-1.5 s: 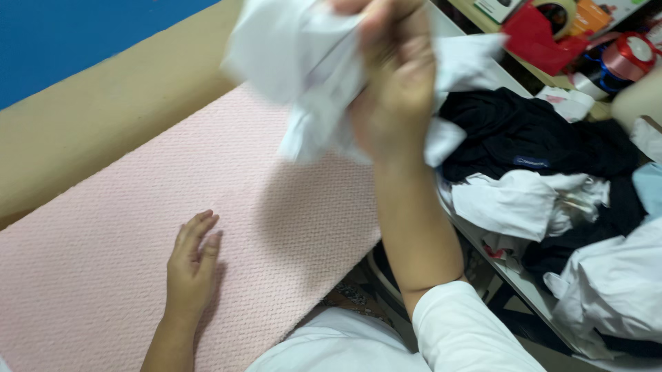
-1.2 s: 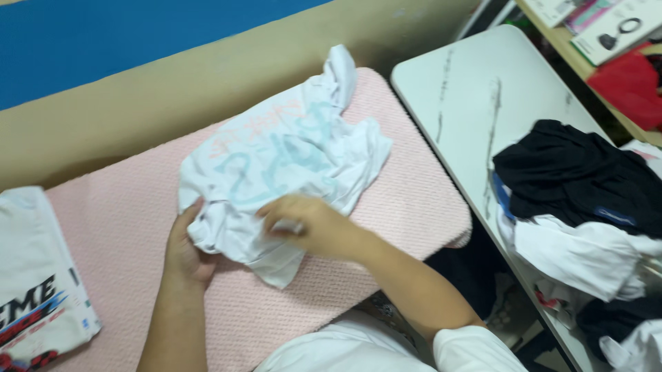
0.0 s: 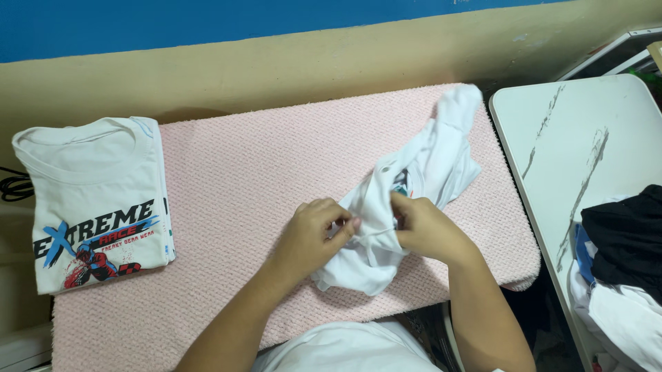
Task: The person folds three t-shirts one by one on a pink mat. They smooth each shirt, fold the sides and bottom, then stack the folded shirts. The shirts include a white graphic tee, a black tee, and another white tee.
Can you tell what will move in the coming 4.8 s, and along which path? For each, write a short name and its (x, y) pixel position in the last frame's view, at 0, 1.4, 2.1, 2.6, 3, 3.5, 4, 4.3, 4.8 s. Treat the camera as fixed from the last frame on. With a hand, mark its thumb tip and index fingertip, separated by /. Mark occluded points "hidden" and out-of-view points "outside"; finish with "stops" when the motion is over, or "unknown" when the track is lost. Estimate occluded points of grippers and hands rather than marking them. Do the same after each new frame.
white t-shirt with teal and orange lettering: (398, 191) (363, 201) (354, 197) (422, 164) (348, 162) (354, 113) (296, 154) (307, 159) (322, 172)
left hand: (358, 227)/(346, 227) (312, 199)/(329, 193) (334, 218)/(325, 189) (281, 185)/(284, 180) (378, 215)/(387, 207) (292, 119)/(268, 101) (323, 188)/(327, 168) (282, 181)/(286, 152) (296, 199)/(301, 171)
right hand: (384, 230)/(384, 202) (353, 189)/(350, 171) (354, 170)/(354, 169) (574, 137)/(534, 116) (444, 157)/(425, 153) (574, 178)/(564, 149) (347, 198)/(355, 164) (351, 169)/(356, 162) (353, 177)/(358, 167)

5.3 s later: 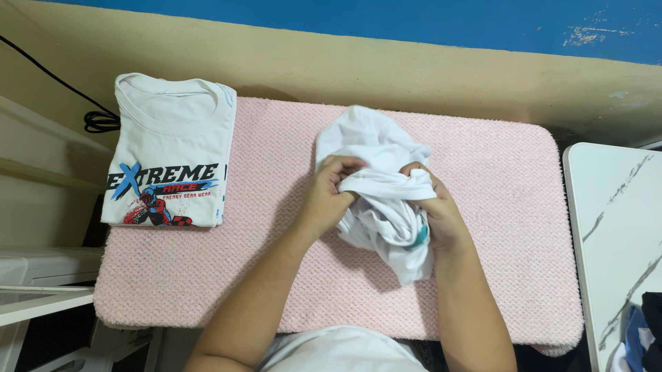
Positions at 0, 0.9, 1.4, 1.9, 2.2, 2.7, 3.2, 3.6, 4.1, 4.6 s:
white t-shirt with teal and orange lettering: (378, 186) (410, 184) (398, 177) (351, 185) (348, 180) (373, 222) (404, 186) (402, 183) (405, 178) (402, 189)
left hand: (365, 194)/(371, 172) (367, 197)/(363, 173) (359, 189)/(367, 172) (309, 162)/(336, 146) (268, 154)/(302, 133) (363, 224)/(388, 201) (255, 169)/(265, 134) (257, 159)/(252, 146) (283, 145)/(270, 115) (255, 141)/(243, 127)
right hand: (409, 188)/(407, 177) (462, 178)/(473, 169) (443, 170)/(430, 149) (409, 187)/(409, 169) (440, 167)/(439, 164) (375, 204)/(374, 184) (608, 191)/(585, 165) (585, 208)/(580, 199) (589, 201)/(563, 179) (587, 204)/(573, 194)

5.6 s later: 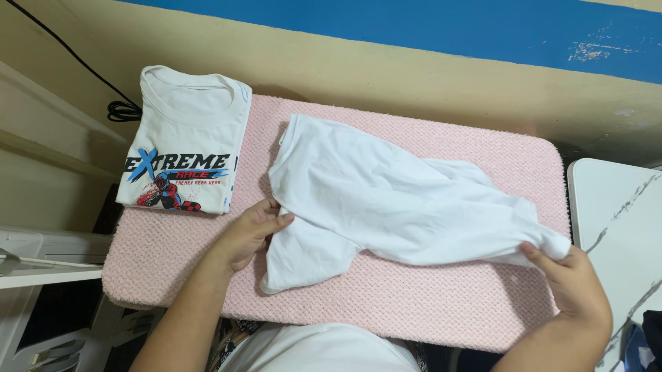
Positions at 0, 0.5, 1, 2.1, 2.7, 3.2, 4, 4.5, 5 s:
white t-shirt with teal and orange lettering: (393, 205) (389, 200) (435, 100) (389, 214) (385, 211) (383, 198) (380, 198) (380, 199) (380, 192)
left hand: (287, 209)/(296, 204) (194, 167)/(194, 171) outside (278, 127)/(272, 133) (331, 150)/(315, 156) (292, 62)/(303, 66) (285, 94)/(282, 93) (285, 122)/(284, 115) (292, 111)/(293, 87)
right hand: (531, 247)/(531, 237) (575, 270)/(574, 260) unknown

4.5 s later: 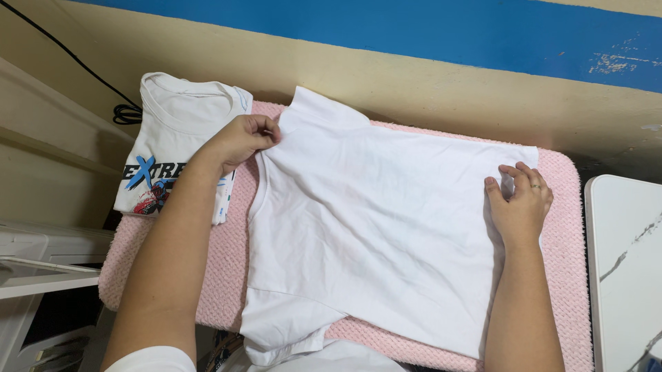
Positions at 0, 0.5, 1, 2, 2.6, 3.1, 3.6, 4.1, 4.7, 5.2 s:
white t-shirt with teal and orange lettering: (385, 227) (385, 220) (391, 217) (398, 230) (398, 230) (398, 230) (398, 230) (395, 233) (397, 227) (403, 185)
left hand: (282, 140)/(281, 131) (290, 129)/(290, 102) (283, 139)/(286, 103) (327, 162)/(322, 137) (307, 199)/(301, 172) (383, 264)/(393, 230) (283, 257)/(289, 227) (245, 302)/(262, 289) (253, 264)/(261, 262) (278, 191)/(281, 172)
right hand: (489, 182)/(502, 172) (524, 147)/(536, 152) (536, 144)/(555, 143) (491, 185)/(515, 163) (487, 247)/(520, 226) (380, 264)/(392, 230) (525, 302)/(548, 279) (559, 359)/(543, 331) (574, 301)/(563, 291) (545, 239)/(555, 216)

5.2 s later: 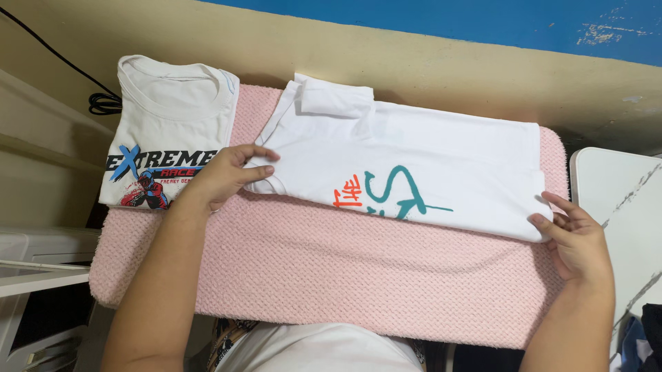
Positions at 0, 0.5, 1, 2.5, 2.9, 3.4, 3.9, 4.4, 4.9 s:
white t-shirt with teal and orange lettering: (398, 165) (396, 179) (393, 184) (392, 182) (399, 185) (404, 182) (392, 184) (397, 186) (405, 182)
left hand: (273, 173)/(276, 155) (253, 230)/(258, 216) (246, 235)/(241, 227) (296, 236)/(259, 198) (300, 236)/(262, 199) (301, 235)/(265, 198) (302, 240)/(266, 197) (286, 218)/(270, 206) (293, 169)/(293, 164)
right hand: (534, 219)/(544, 196) (529, 256)/(531, 240) (531, 273)/(531, 260) (484, 214)/(512, 198) (332, 143)/(350, 128) (334, 136)/(352, 129) (304, 234)/(303, 223) (329, 211)/(334, 207) (357, 195)/(357, 191)

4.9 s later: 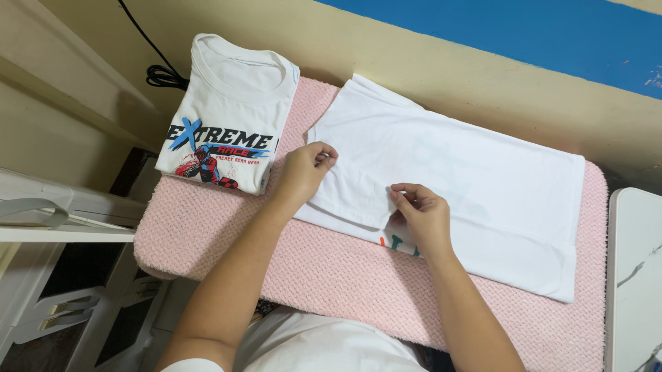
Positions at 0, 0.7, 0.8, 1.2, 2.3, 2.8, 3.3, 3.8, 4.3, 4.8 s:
white t-shirt with teal and orange lettering: (440, 188) (441, 191) (441, 190) (429, 185) (420, 176) (437, 195) (436, 206) (440, 210) (432, 210) (432, 206)
left hand: (334, 161)/(334, 157) (333, 205)/(327, 154) (334, 201)/(325, 155) (380, 210)/(369, 171) (347, 67)/(337, 73) (321, 128)/(314, 124) (330, 189)/(327, 172) (333, 180)/(321, 159) (317, 156)/(318, 147) (321, 139)/(333, 128)
right hand: (394, 193)/(393, 191) (378, 216)/(381, 200) (379, 217)/(383, 197) (409, 229)/(438, 194) (576, 126)/(561, 136) (572, 206)/(584, 205) (556, 215)/(563, 206) (521, 206)/(543, 194) (484, 203)/(498, 185) (484, 201)/(493, 184)

